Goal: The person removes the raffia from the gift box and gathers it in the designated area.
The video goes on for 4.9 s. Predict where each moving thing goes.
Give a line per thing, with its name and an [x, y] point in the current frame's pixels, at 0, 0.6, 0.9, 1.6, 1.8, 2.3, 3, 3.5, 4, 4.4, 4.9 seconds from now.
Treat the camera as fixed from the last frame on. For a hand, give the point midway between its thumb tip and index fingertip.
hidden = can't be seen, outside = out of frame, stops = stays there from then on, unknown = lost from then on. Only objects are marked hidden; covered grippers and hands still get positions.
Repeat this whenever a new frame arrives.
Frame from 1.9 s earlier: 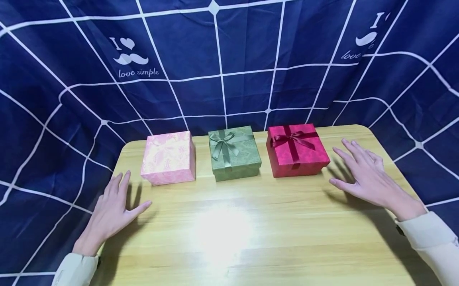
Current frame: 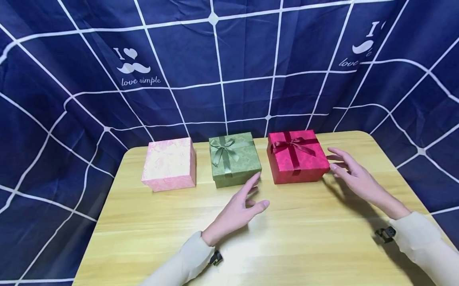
red gift box lid with ribbon bow: [298, 153] [298, 153] [298, 152] [299, 152] [299, 152] [300, 151] [303, 147] [306, 147] [307, 147] [311, 148] [324, 155]
left hand: [271, 187] [291, 169] [289, 154] [287, 145] [288, 146] [287, 143] [288, 139] [289, 140] [293, 152] [294, 155] [296, 164]
right hand: [338, 157] [332, 150] [329, 147] [325, 143] [325, 143] [325, 142] [329, 138] [335, 143] unknown

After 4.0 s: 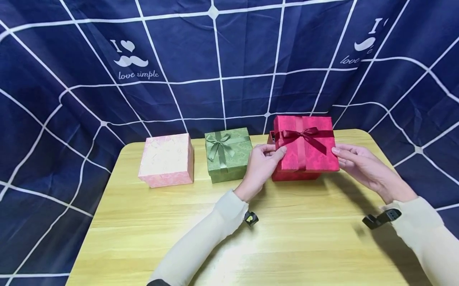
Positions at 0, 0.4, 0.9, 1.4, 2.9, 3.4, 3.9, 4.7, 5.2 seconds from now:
red gift box lid with ribbon bow: [306, 145] [309, 146] [322, 153] [329, 179] [306, 202] stops
left hand: [292, 150] [293, 153] [294, 162] [298, 171] [293, 206] [293, 207] [294, 208] [285, 193] [288, 167]

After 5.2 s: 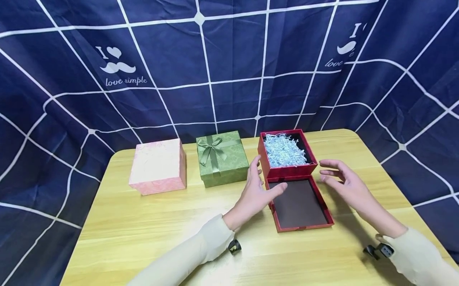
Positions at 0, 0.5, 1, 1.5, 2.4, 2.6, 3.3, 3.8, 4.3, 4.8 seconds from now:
bunch of light blue raffia: [284, 151] [284, 151] [284, 151] [278, 150] [273, 149] [273, 149] [277, 148] [284, 141] [299, 132] [320, 118]
left hand: [280, 167] [280, 153] [279, 147] [283, 148] stops
right hand: [329, 170] [321, 149] [301, 137] [286, 144] [276, 153] [275, 152] [281, 148] [292, 135] [310, 124] [331, 112]

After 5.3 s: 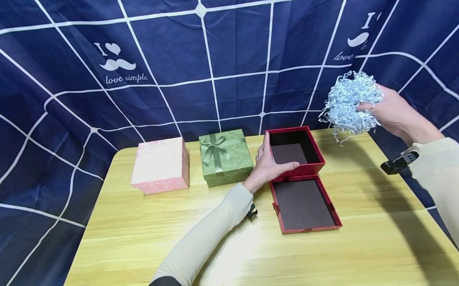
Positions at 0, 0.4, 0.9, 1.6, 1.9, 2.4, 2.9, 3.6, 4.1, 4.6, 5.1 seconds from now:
bunch of light blue raffia: [351, 103] [345, 115] [335, 128] [331, 131] [331, 131] [331, 132] [328, 137] stops
right hand: [363, 97] [355, 106] [347, 117] [348, 122] [342, 125] [350, 121] [361, 118] [340, 115] [319, 113] [282, 124] [255, 142]

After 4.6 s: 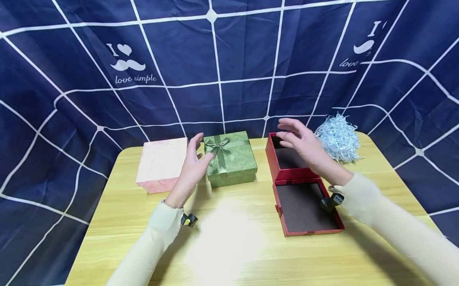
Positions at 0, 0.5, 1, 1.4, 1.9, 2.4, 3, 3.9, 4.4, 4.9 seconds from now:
left hand: [214, 143] [215, 149] [216, 149] [217, 148] [218, 145] [216, 143] [211, 139] [211, 149] [211, 154] [207, 163]
right hand: [287, 127] [259, 144] [253, 146] [253, 146] [254, 144] [254, 141] [256, 137] [263, 149] [266, 152] [271, 158]

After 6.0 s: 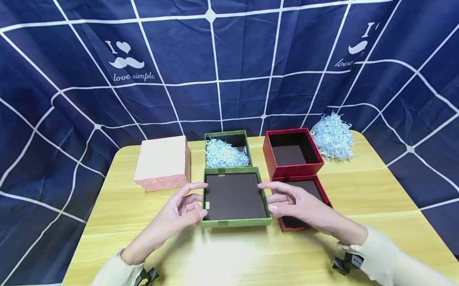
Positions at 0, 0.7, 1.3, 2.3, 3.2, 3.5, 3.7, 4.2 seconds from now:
left hand: [212, 200] [217, 209] [216, 210] [212, 202] [213, 174] [215, 165] [214, 160] [218, 150]
right hand: [272, 197] [265, 206] [260, 208] [259, 198] [255, 162] [247, 147] [240, 142] [228, 142]

